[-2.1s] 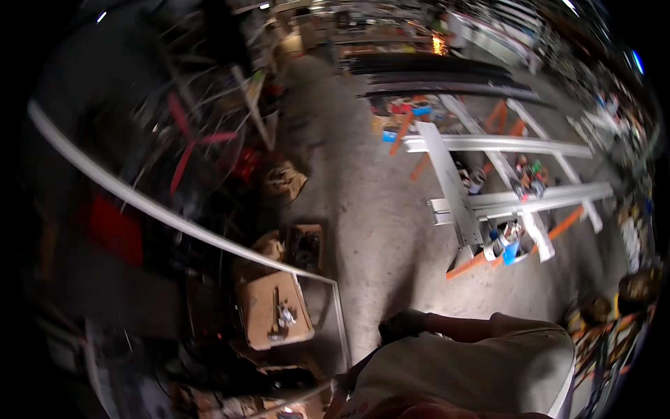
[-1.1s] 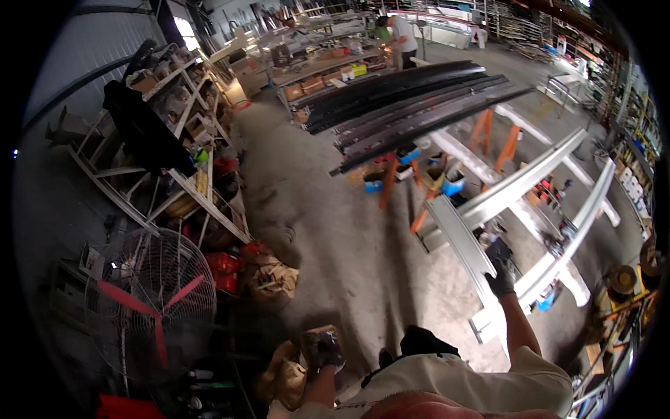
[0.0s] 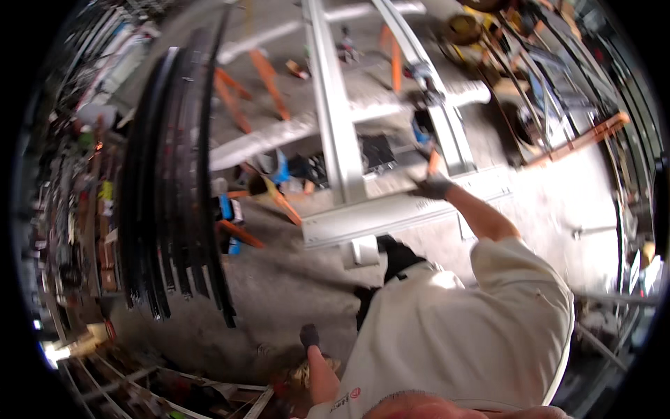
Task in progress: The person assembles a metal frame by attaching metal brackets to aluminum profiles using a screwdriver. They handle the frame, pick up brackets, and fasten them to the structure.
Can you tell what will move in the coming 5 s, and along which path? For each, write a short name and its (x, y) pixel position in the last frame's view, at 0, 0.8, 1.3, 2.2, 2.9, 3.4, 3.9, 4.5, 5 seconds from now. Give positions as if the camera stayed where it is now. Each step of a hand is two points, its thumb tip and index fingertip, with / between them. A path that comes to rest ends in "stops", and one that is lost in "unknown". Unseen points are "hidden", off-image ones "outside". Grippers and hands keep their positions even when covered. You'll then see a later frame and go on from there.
short white aluminum profile with handwriting: (403, 211) (389, 197) (389, 197) (389, 197) (389, 197) (389, 197) (389, 197) (389, 197) (417, 197)
cordless drill: (425, 83) (425, 83) (396, 68) (203, 259) (202, 199) (201, 199) (187, 219) (198, 218) (198, 218)
metal corner bracket: hidden (368, 341) (392, 336) hidden hidden hidden hidden hidden hidden
left hand: (315, 323)/(315, 322) (372, 331)/(369, 332) (387, 327)/(386, 331) (354, 372)/(356, 370) (334, 376)/(336, 375) (296, 371)/(297, 368) (293, 368)/(294, 366) (290, 335)/(291, 331) (326, 272)/(327, 269)
right hand: (418, 195)/(427, 188) (419, 101)/(412, 92) (401, 94)/(400, 90) (199, 276)/(195, 262) (198, 232)/(193, 224) (200, 239)/(194, 228) (191, 261)/(179, 239) (410, 269)/(421, 260) (422, 192)/(418, 192)

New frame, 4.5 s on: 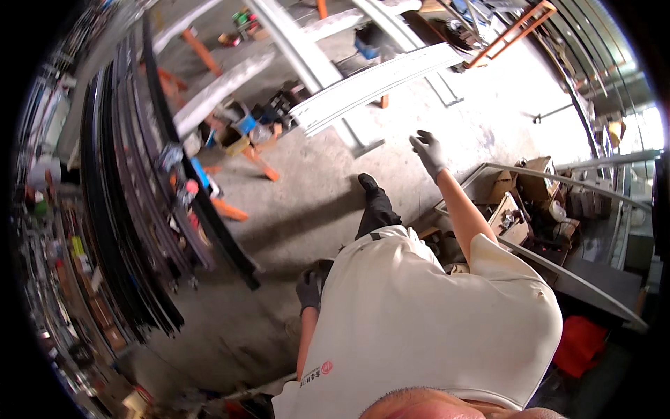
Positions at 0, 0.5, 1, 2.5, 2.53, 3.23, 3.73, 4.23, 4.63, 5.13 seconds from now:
short white aluminum profile with handwriting: (372, 86) (386, 84) (416, 68) (470, 115) (470, 118) (433, 93) (448, 79) (449, 75) (449, 72) (436, 74)
left hand: (312, 274)/(311, 271) (331, 168)/(329, 168) (368, 82)/(354, 76) (384, 151)/(386, 119) (384, 152)/(387, 122) (358, 115)/(341, 121) (340, 120)/(320, 124) (316, 111)/(298, 113) (307, 117)/(289, 116) (292, 126)/(276, 124)
right hand: (409, 137)/(415, 131) (391, 83)/(386, 86) (409, 81)/(400, 81) (471, 107)/(466, 113) (471, 111)/(466, 117) (460, 93)/(443, 96) (495, 77)/(484, 72) (503, 69)/(492, 68) (507, 62)/(494, 61) (501, 62)/(486, 62)

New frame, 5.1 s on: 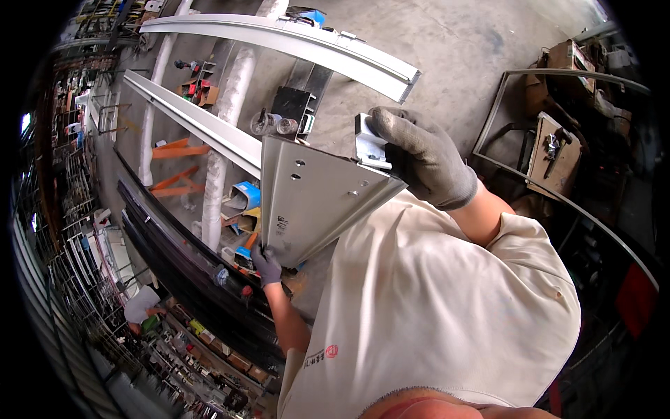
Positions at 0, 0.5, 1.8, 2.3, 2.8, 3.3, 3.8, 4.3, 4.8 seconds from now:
short white aluminum profile with handwriting: (312, 197) (325, 171) (341, 116) (337, 106) (383, 70) stops
metal corner bracket: (373, 141) (395, 100) (481, 183) (515, 184) (546, 144) (530, 110) (501, 112) (524, 105) (581, 61)
metal corner bracket: hidden hidden hidden hidden hidden (571, 143) (562, 143) (574, 128) (623, 66)
left hand: (268, 246)/(261, 235) (273, 233)/(270, 233) (311, 141)/(307, 149) (297, 142)/(285, 138) (453, 129)/(444, 127) (509, 91)/(500, 95) (503, 102)/(500, 110) (526, 94)/(520, 98) (588, 73)/(578, 55)
right hand: (383, 111)/(359, 129) (404, 77)/(380, 90) (485, 171)/(479, 175) (518, 175)/(514, 178) (541, 148)/(543, 150) (531, 119)/(527, 113) (544, 148)/(549, 154) (556, 134)/(559, 138) (586, 79)/(591, 73)

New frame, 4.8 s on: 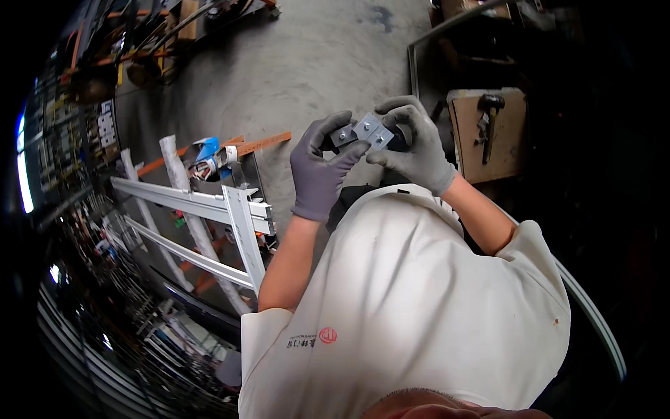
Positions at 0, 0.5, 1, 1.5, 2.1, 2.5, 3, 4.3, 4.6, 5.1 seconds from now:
metal corner bracket: (347, 134) (313, 165) (337, 162) (327, 151) (309, 246) (302, 288) (298, 323) hidden (306, 340) (296, 345)
metal corner bracket: (377, 133) (338, 189) (380, 164) (334, 155) hidden hidden hidden hidden hidden hidden
left hand: (366, 145)/(346, 116) (315, 168)/(313, 151) (333, 131)/(337, 143) (318, 148)/(317, 143) (262, 218)/(286, 209) (264, 296)/(281, 288) (291, 325)/(296, 320) (298, 339)/(298, 332) (295, 340)/(296, 333) (283, 338)/(285, 332)
right hand: (369, 156)/(388, 119) (326, 200)/(335, 166) (350, 181)/(349, 163) (320, 156)/(320, 150) (270, 205)/(286, 211) (266, 286)/(281, 284) (286, 317)/(294, 317) (291, 345)/(302, 343) (290, 349)/(302, 344) (282, 353)/(293, 348)

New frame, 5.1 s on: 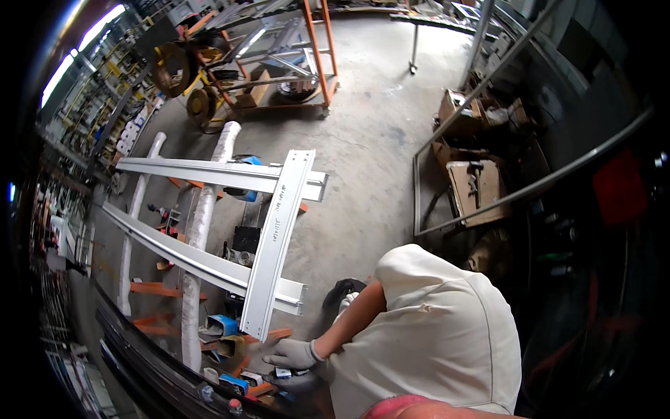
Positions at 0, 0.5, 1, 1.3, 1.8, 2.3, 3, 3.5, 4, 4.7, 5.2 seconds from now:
metal corner bracket: (282, 373) (252, 351) (273, 360) (282, 376) (304, 383) (322, 406) outside outside outside outside outside
metal corner bracket: hidden hidden (281, 361) (290, 370) (303, 382) (323, 403) outside outside outside hidden hidden
left hand: (264, 354)/(271, 345) (246, 341)/(255, 335) (251, 368)/(262, 360) (265, 389)/(280, 379) (291, 390)/(298, 387) (314, 418)/(320, 408) outside outside outside outside outside
right hand: (265, 358)/(281, 363) (245, 332)/(256, 339) (252, 343)/(266, 352) (257, 367)/(281, 370) (303, 389)/(294, 388) (302, 415)/(314, 406) outside outside outside outside outside

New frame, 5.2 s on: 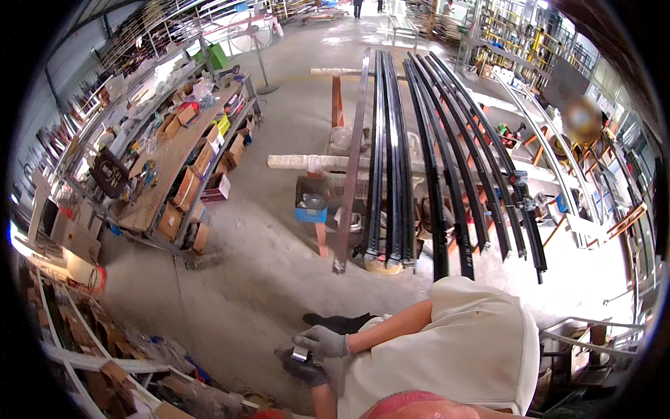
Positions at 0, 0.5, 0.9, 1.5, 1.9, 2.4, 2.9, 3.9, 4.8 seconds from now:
metal corner bracket: (299, 354) (205, 293) (168, 272) (149, 244) (148, 223) (149, 229) (161, 235) (233, 190) (241, 101)
metal corner bracket: hidden (212, 302) (177, 270) (158, 246) (154, 219) (153, 227) (167, 239) (231, 190) (245, 102)
left hand: (276, 352)/(291, 348) (204, 295)/(198, 290) (178, 282)/(172, 264) (153, 249)/(150, 238) (150, 225)/(148, 215) (147, 231)/(153, 225) (158, 240)/(163, 233) (228, 189)/(232, 193) (238, 100)/(243, 101)
right hand: (296, 343)/(304, 346) (204, 280)/(211, 289) (170, 257)/(182, 262) (157, 228)/(159, 239) (155, 206)/(155, 211) (151, 225)/(156, 222) (168, 232)/(171, 233) (223, 194)/(235, 196) (243, 104)/(248, 102)

